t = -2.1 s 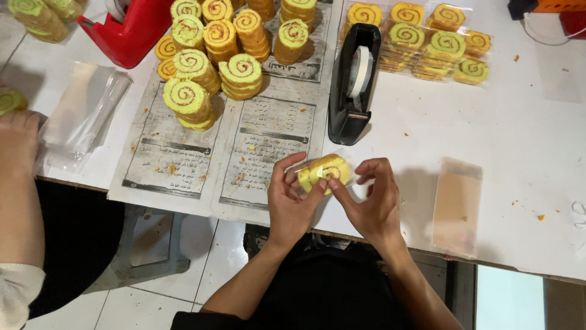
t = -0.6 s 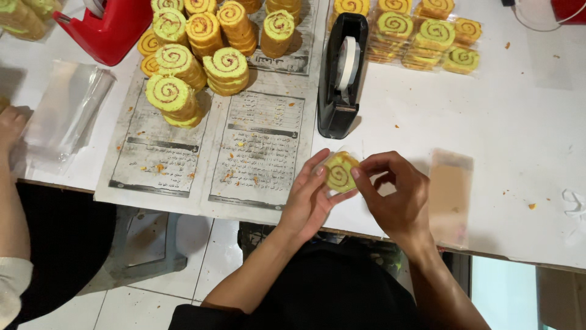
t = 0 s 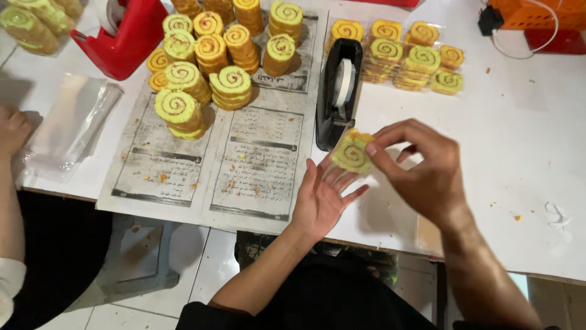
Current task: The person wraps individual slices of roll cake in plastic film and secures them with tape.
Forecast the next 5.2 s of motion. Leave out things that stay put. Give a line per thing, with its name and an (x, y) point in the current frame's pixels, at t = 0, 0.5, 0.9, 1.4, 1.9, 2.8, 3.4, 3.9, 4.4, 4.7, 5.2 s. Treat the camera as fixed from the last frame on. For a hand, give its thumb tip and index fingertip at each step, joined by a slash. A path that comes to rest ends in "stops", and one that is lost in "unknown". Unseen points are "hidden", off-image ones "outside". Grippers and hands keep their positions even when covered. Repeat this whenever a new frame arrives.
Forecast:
wrapped green roll cake slice: (353, 152) (378, 164) (393, 180) (420, 176) (437, 158) (451, 116) (430, 113) (428, 110) (464, 85) (459, 75) (455, 77)
left hand: (308, 159)/(338, 147) (352, 215)/(353, 197) (363, 219)/(362, 201) (372, 214)/(371, 191) (381, 201)/(380, 180) (387, 182)/(390, 170) (414, 146)/(406, 125) (414, 123)/(408, 120) (458, 98)/(446, 86) (466, 109)/(453, 95) (444, 140)/(433, 144)
right hand: (370, 146)/(376, 150) (393, 161)/(398, 156) (407, 176)/(417, 178) (433, 174)/(442, 174) (450, 157)/(462, 160) (465, 114)/(476, 114) (457, 92)/(461, 90) (451, 106)/(450, 105) (479, 96)/(478, 89) (478, 80)/(478, 76) (479, 86)/(489, 82)

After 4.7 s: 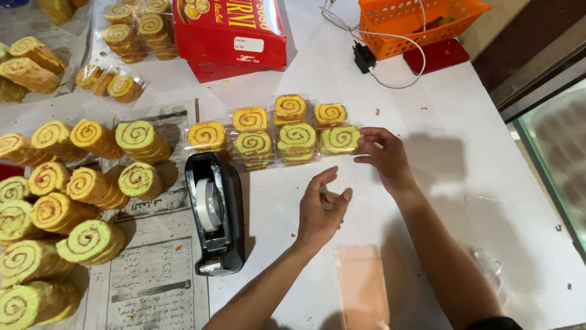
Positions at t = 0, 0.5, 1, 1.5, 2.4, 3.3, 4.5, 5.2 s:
clear plastic film sheet: hidden hidden hidden hidden (349, 314) outside (279, 306) (274, 316)
left hand: (349, 193)/(336, 173) (332, 243)/(325, 246) outside outside outside outside outside outside
right hand: (360, 141)/(362, 133) (363, 148)/(370, 142) outside outside outside outside outside (325, 313)/(322, 312)

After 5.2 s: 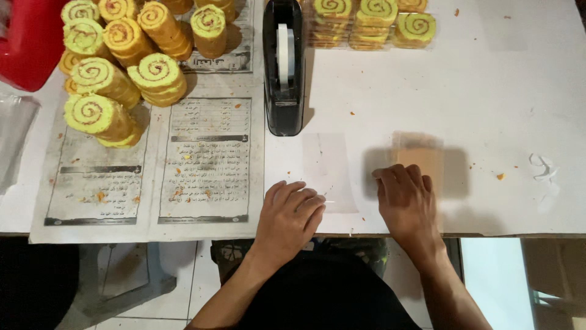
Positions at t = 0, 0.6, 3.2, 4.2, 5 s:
green roll cake slice: (155, 71) (155, 71) (146, 63) (156, 67) (148, 57)
left hand: (324, 206)/(322, 200) (330, 239)/(321, 207) (180, 67)/(138, 41) (186, 68)/(141, 44) (180, 65)/(137, 20)
right hand: (381, 179)/(378, 177) (338, 222)/(337, 210) unknown

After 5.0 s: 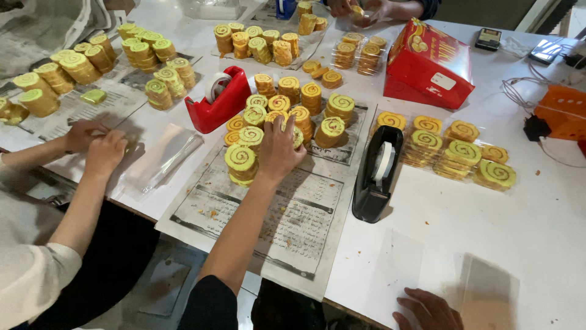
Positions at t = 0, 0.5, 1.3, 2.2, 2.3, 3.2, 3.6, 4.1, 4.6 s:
green roll cake slice: (289, 137) (290, 144) (359, 231) (398, 285) (399, 286) (416, 273) (399, 266) (400, 276) (399, 280)
left hand: (305, 147)/(294, 116) (303, 155)/(292, 123) (369, 248)/(368, 210) (403, 305)/(430, 259) (402, 308)/(432, 263) (393, 283)/(394, 246) (378, 301)/(372, 293) (372, 300)/(370, 292) (372, 300)/(370, 292)
right hand: (396, 313)/(401, 300) (396, 315)/(400, 301) (397, 320)/(401, 303) (416, 296)/(425, 269) (414, 297)/(423, 269) (420, 285)/(443, 263) (409, 279)/(404, 262) (398, 299)/(399, 255) (397, 303)/(391, 254)

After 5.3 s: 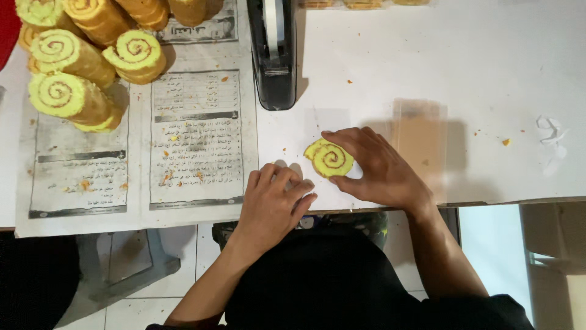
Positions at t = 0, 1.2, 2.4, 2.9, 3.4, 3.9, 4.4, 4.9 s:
green roll cake slice: (331, 159) (331, 161) (328, 161) (328, 156) (321, 148) (331, 154) (330, 167) (335, 181)
clear plastic film sheet: (330, 151) (327, 150) (325, 148) (322, 145) (321, 140) (323, 140) (331, 145) (336, 175)
left hand: (313, 197)/(308, 189) (318, 169)/(310, 168) (322, 184)/(302, 166) (325, 178)/(321, 163) (322, 170)/(314, 158) (320, 177)/(292, 139) (330, 184)/(313, 127) (335, 194)/(329, 149)
right hand: (334, 180)/(324, 138) (354, 164)/(355, 163) (332, 170)/(349, 144) (350, 162)/(367, 147) (334, 149)/(360, 122) (352, 160)/(360, 124) (344, 182)/(347, 139) (338, 189)/(343, 143)

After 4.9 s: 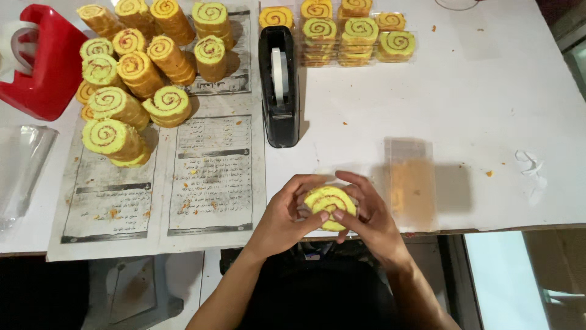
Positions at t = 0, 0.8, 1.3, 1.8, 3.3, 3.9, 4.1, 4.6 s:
left hand: (331, 218)/(324, 179) (329, 212)/(328, 192) (326, 205)/(323, 197) (327, 208)/(326, 203) (316, 186)/(321, 185) (331, 200)/(321, 175) (326, 196)/(317, 171) (327, 203)/(315, 169)
right hand: (333, 213)/(337, 174) (338, 210)/(336, 201) (337, 208)/(331, 201) (338, 213)/(344, 181) (335, 211)/(340, 182) (335, 209)/(341, 179) (339, 214)/(345, 171) (340, 201)/(348, 169)

